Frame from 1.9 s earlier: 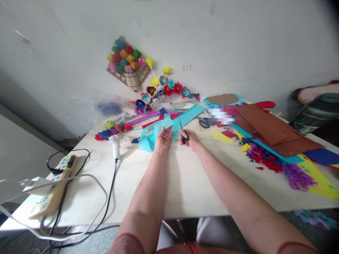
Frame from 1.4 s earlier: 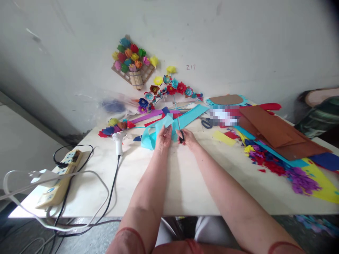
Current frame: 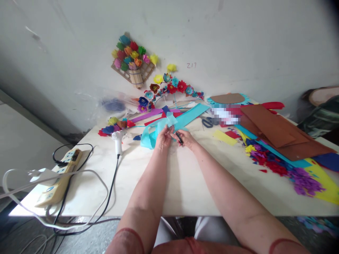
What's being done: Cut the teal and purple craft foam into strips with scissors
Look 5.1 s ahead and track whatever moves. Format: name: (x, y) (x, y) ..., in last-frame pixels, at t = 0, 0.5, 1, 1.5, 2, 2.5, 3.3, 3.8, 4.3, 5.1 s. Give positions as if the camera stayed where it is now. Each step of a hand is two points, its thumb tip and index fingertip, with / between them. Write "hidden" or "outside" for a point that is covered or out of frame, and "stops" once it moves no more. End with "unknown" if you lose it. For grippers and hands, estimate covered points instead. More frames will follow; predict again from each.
right hand: (171, 135)/(175, 137) (171, 135)/(175, 137) (171, 136)/(175, 137) (171, 137)/(175, 137) (171, 137)/(176, 137) (174, 133)/(178, 137) (174, 131)/(178, 136) (173, 133)/(178, 136) (174, 133)/(179, 136) (177, 128)/(179, 134)

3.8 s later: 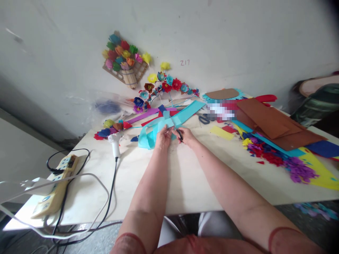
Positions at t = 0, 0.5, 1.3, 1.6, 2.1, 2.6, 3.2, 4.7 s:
right hand: (171, 132)/(176, 134) (171, 131)/(177, 134) (175, 127)/(176, 132) (175, 126)/(177, 132) (175, 127)/(177, 132) (175, 126)/(177, 132) (171, 130)/(175, 135) (170, 132)/(175, 135)

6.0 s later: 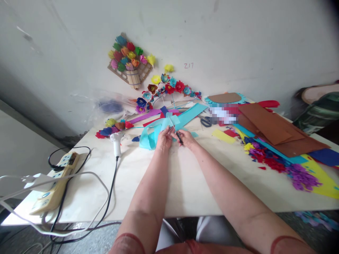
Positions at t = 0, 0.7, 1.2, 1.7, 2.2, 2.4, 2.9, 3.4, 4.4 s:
right hand: (172, 135)/(176, 137) (171, 136)/(175, 137) (173, 133)/(178, 137) stops

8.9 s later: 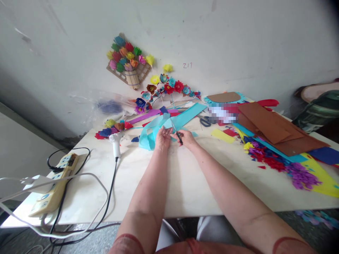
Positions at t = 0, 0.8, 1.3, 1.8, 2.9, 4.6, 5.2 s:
black-handled scissors: (177, 133) (180, 133) (181, 133) (181, 133) (181, 131) (185, 126) (186, 126)
left hand: (163, 126)/(163, 128) (168, 128)/(166, 129) (169, 128)/(166, 130) (170, 128)/(166, 130) (168, 128)/(166, 130) (166, 125)/(160, 124) (174, 127)/(172, 128)
right hand: (170, 136)/(173, 136) (173, 132)/(178, 135) (175, 129)/(177, 134) (175, 129)/(178, 135) (175, 130)/(179, 133) (180, 132)/(181, 126) (181, 130)/(183, 126)

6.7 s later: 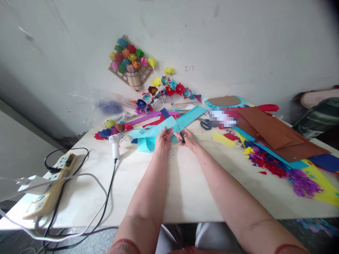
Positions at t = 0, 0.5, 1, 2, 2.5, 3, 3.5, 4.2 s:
right hand: (174, 133)/(179, 134) (173, 137)/(177, 137) (171, 138)/(175, 137) (170, 138)/(175, 138) (169, 138)/(175, 138) (171, 135)/(177, 138) stops

